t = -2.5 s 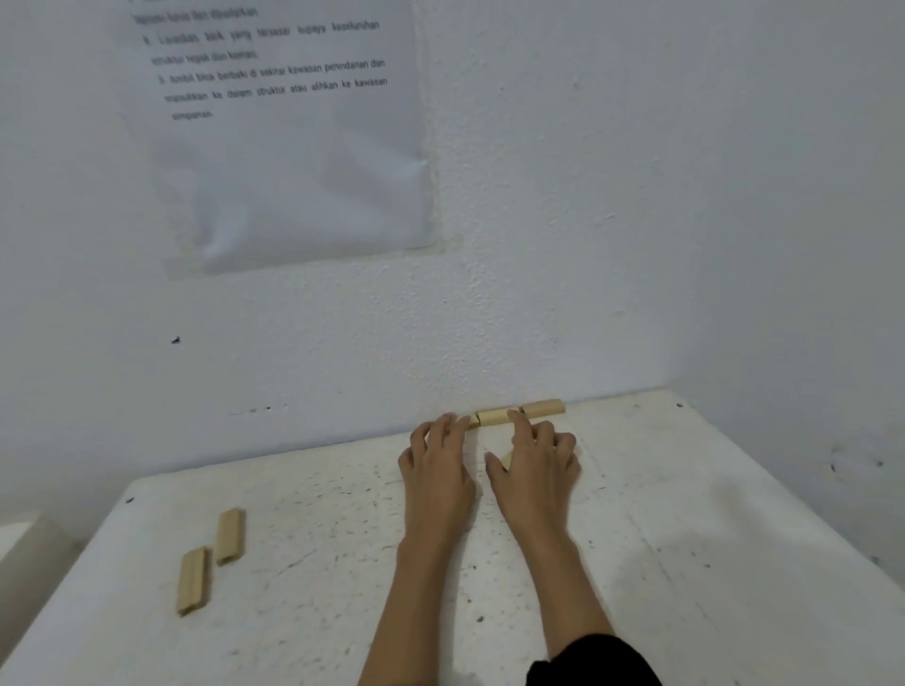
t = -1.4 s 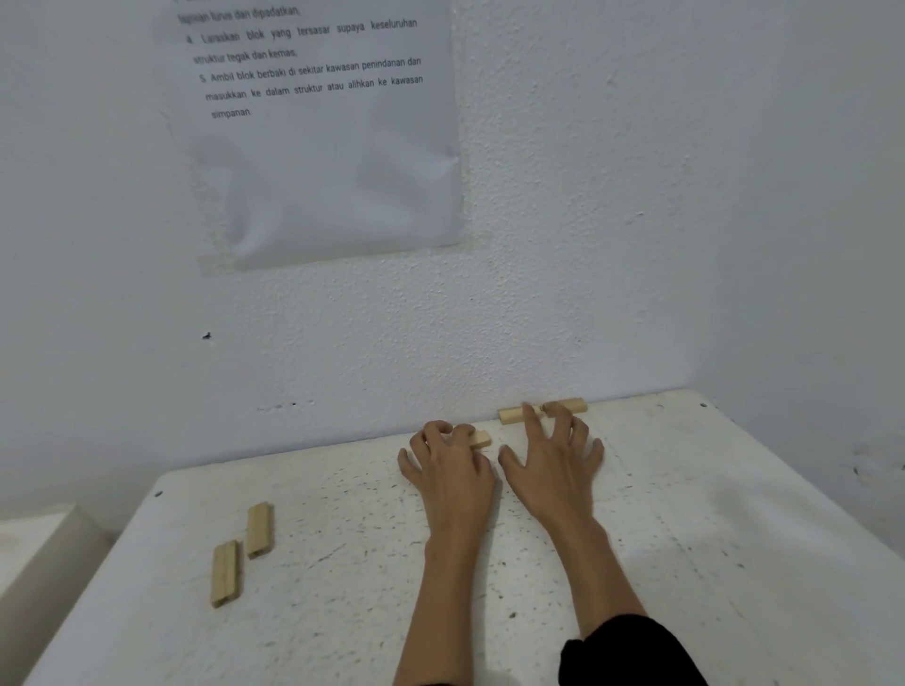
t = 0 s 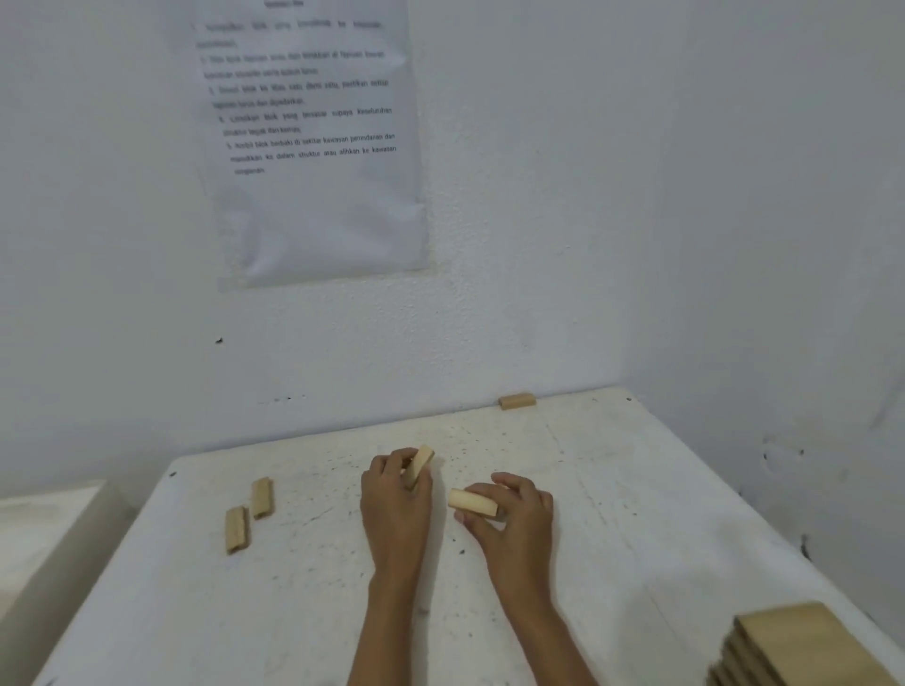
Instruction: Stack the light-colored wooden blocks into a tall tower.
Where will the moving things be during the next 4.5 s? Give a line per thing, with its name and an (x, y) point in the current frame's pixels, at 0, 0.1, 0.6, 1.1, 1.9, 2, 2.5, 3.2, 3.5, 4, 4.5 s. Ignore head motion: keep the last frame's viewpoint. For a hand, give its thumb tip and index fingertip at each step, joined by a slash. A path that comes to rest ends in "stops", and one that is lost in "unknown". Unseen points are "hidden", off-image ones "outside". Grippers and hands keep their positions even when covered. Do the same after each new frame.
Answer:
light wooden block: (419, 465) (414, 491) (425, 663) outside outside outside outside outside (654, 638) (767, 630) (781, 649)
light wooden block: (474, 502) (476, 528) outside outside outside outside outside outside (688, 618) (796, 621) (808, 637)
light wooden block: hidden hidden hidden outside outside outside outside outside (719, 601) (818, 607) (830, 623)
left hand: (427, 465)/(419, 452) (423, 490)/(416, 475) (439, 675)/(437, 647) outside outside outside outside outside outside/(687, 601) outside/(783, 593) outside/(798, 597)
right hand: (458, 515)/(464, 488) (455, 542)/(461, 513) outside outside outside outside outside outside outside/(689, 582) outside/(802, 597) outside/(780, 585)

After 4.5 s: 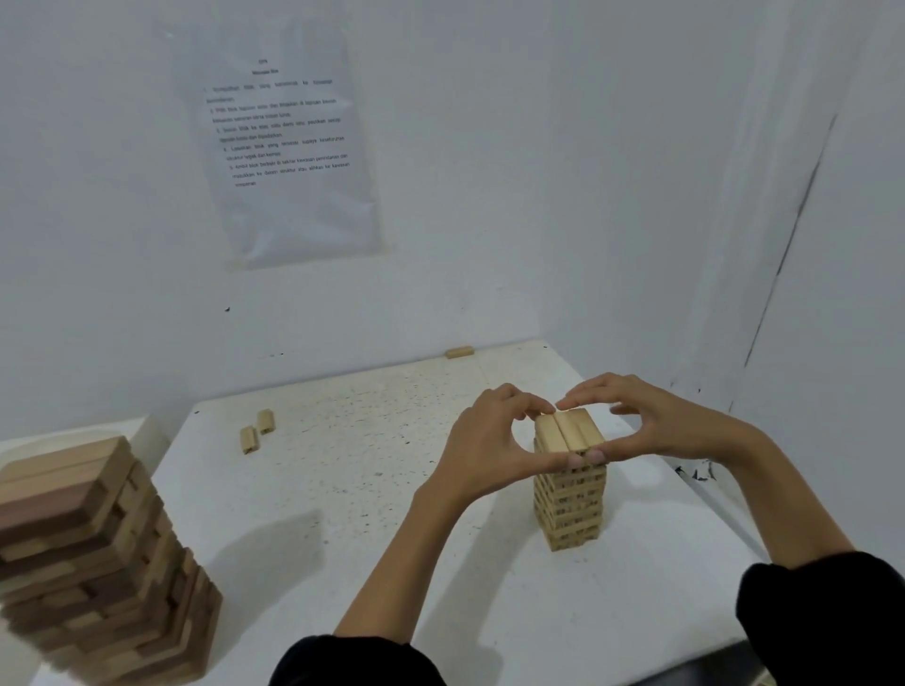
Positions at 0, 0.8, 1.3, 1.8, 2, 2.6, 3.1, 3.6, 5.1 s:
light wooden block: (460, 352) (460, 352) (460, 352) (459, 360) (450, 368) (419, 396) (408, 426) (433, 519) (399, 569)
light wooden block: (266, 420) (266, 420) (266, 420) (265, 418) (266, 417) (269, 420) (328, 429) (389, 514) (394, 538)
light wooden block: (249, 438) (249, 438) (249, 438) (248, 434) (249, 432) hidden hidden (353, 524) (396, 554)
left hand: (587, 460)/(562, 409) (368, 386)/(373, 382) (312, 440)/(287, 415) (304, 431)/(273, 410) (302, 430)/(274, 409) (283, 427)/(264, 420) (321, 439)/(319, 425) (379, 529)/(387, 505) (399, 596)/(375, 512)
right hand: (585, 456)/(552, 404) (412, 395)/(424, 361) (436, 375)/(458, 354) (432, 374)/(445, 364) (433, 380)/(440, 368) (402, 402)/(411, 384) (391, 435)/(400, 413) (406, 531)/(428, 489) (403, 585)/(422, 506)

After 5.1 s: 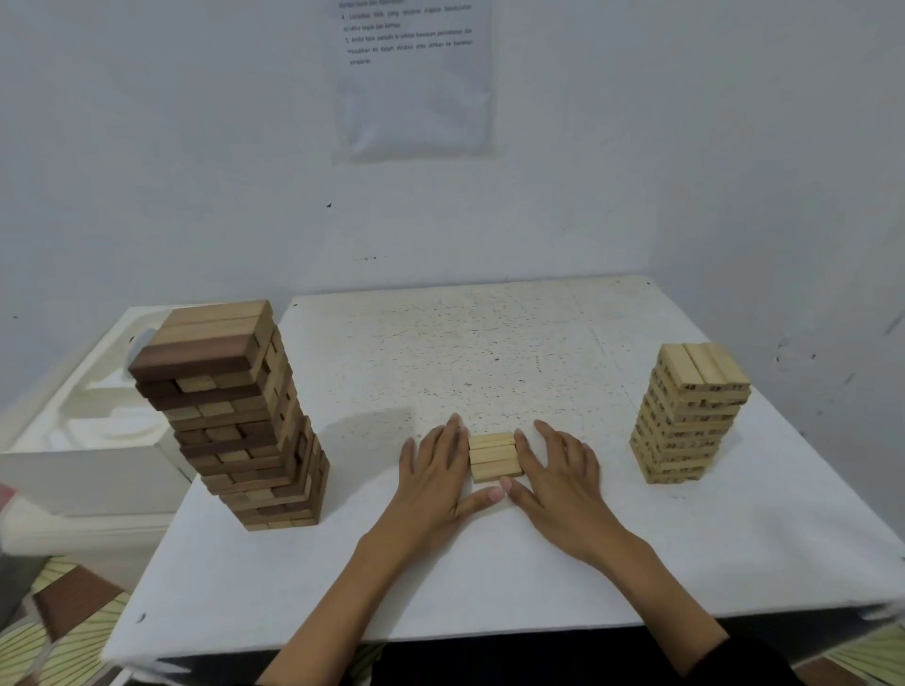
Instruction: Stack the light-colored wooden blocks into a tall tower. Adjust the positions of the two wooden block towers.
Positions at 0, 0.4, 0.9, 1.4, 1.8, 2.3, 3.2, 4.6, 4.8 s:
light wooden block: (496, 470) (496, 469) (517, 423) (694, 328) (715, 358) (719, 367) stops
light wooden block: (492, 441) (492, 443) (515, 393) (678, 298) (697, 333) (699, 341) stops
light wooden block: (493, 455) (494, 455) (515, 408) (687, 313) (707, 345) (711, 353) stops
dark wooden block tower: (238, 421) (238, 421) (238, 421) (238, 421) (238, 421) (238, 421) (238, 421) (258, 424) (259, 425)
left hand: (501, 491)/(468, 417) (488, 483)/(481, 427) (509, 436)/(509, 385) (669, 338)/(658, 290) (699, 370)/(680, 326) (705, 380)/(682, 332) (484, 346)/(504, 345) (191, 433)/(263, 418) (207, 440)/(267, 427)
right hand: (505, 483)/(514, 419) (495, 478)/(496, 420) (515, 433)/(518, 374) (706, 344)/(683, 285) (725, 375)/(699, 323) (730, 384)/(698, 329) (524, 385)/(516, 348) (326, 403)/(304, 392) (310, 423)/(268, 427)

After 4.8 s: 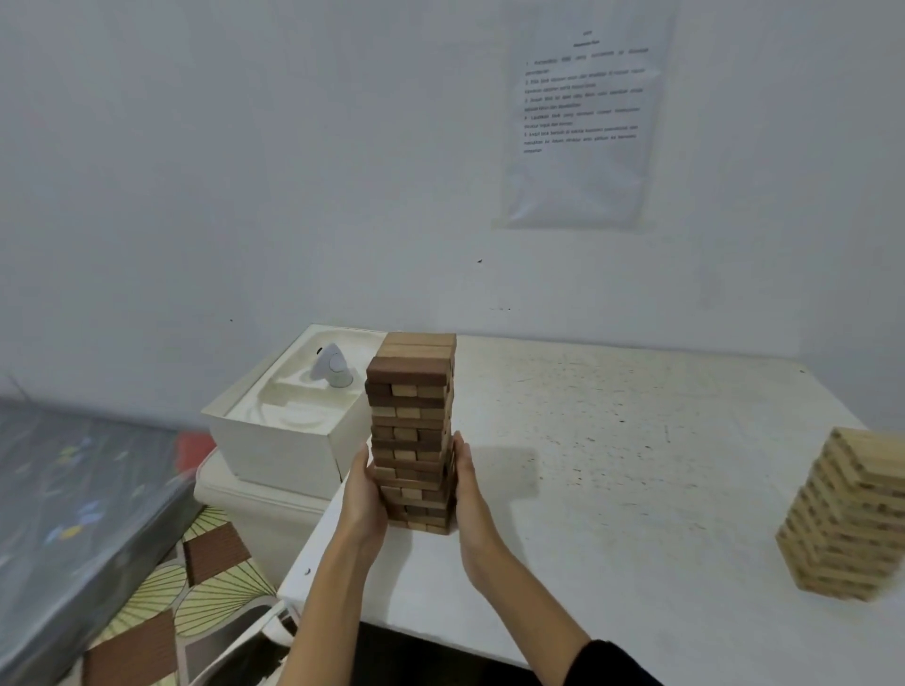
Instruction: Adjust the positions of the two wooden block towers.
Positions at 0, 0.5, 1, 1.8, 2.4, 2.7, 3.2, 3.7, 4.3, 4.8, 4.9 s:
dark wooden block tower: (413, 436) (419, 434) (487, 418) (578, 411) stops
left hand: (374, 439)/(419, 439) (391, 443)/(431, 442) (457, 428)/(493, 429) (541, 415)/(579, 420) (521, 398)/(572, 406) (527, 399)/(579, 408) (520, 418)/(529, 418) (559, 495)/(566, 431) (572, 494)/(569, 438) (543, 418)/(533, 390) (488, 381)/(507, 374)
right hand: (459, 442)/(421, 439) (455, 443)/(447, 423) (518, 429)/(491, 414) (600, 425)/(571, 413) (620, 408)/(563, 411) (614, 415)/(568, 413) (622, 451)/(614, 427) (575, 489)/(591, 437) (567, 498)/(573, 441) (622, 435)/(613, 406) (670, 400)/(642, 387)

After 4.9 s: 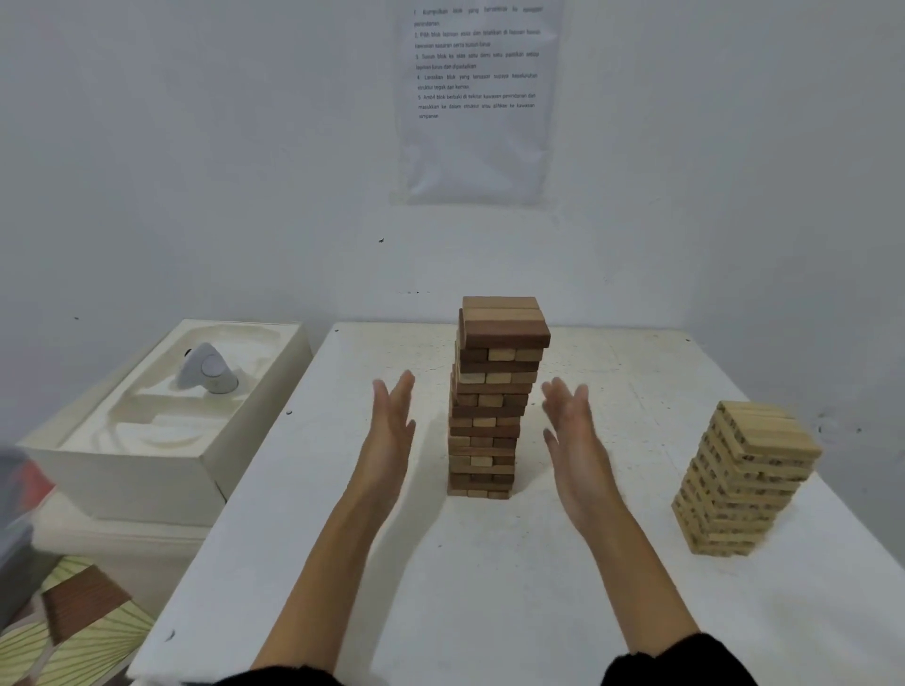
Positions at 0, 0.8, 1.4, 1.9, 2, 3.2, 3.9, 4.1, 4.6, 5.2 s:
left hand: (387, 379)/(411, 367) (426, 339)/(478, 342) (423, 297)/(463, 289) (421, 294)/(465, 288) (414, 292)/(452, 287) (405, 254)/(447, 265) (424, 262)/(458, 272) (406, 257)/(439, 264) (413, 324)/(481, 330) (479, 401)/(449, 329)
right hand: (575, 386)/(549, 371) (548, 341)/(480, 347) (561, 273)/(507, 286) (545, 279)/(487, 301) (560, 278)/(513, 291) (557, 238)/(534, 255) (538, 249)/(507, 273) (562, 249)/(528, 266) (554, 320)/(484, 344) (497, 404)/(509, 330)

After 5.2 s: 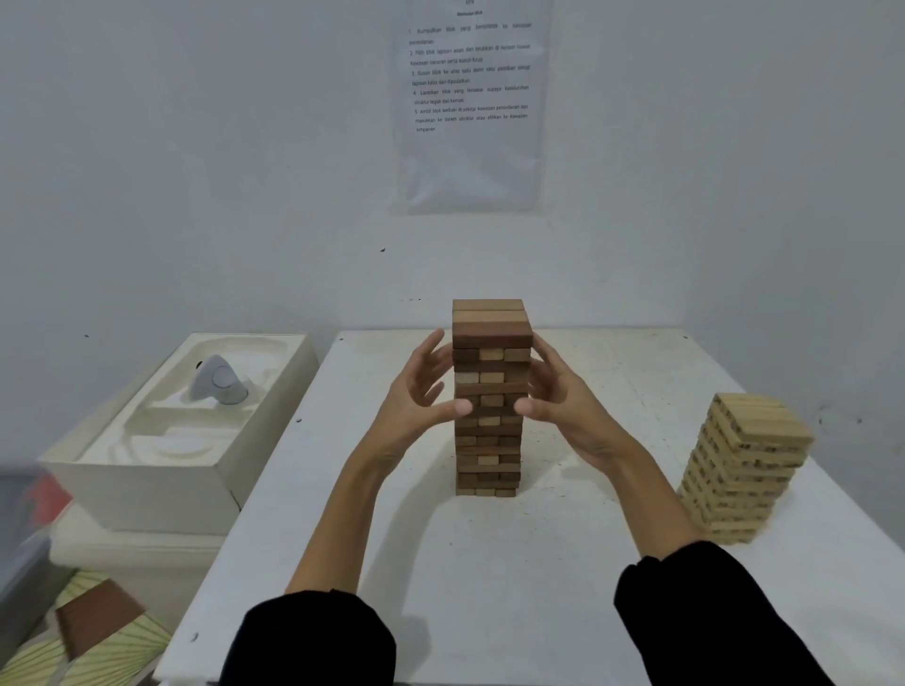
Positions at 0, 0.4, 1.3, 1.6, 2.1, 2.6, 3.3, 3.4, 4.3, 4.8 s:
left hand: (484, 400)/(452, 334) (491, 402)/(468, 347) (488, 392)/(463, 336) (485, 381)/(464, 329) (489, 377)/(464, 315) (486, 364)/(463, 299) (487, 341)/(477, 291) (494, 339)/(472, 288) (434, 311)/(423, 272) (448, 317)/(416, 279)
right hand: (502, 403)/(510, 333) (487, 408)/(502, 344) (502, 383)/(517, 312) (496, 385)/(518, 308) (494, 385)/(515, 308) (496, 372)/(515, 293) (506, 341)/(509, 287) (512, 336)/(511, 284) (534, 256)/(458, 305) (539, 257)/(466, 300)

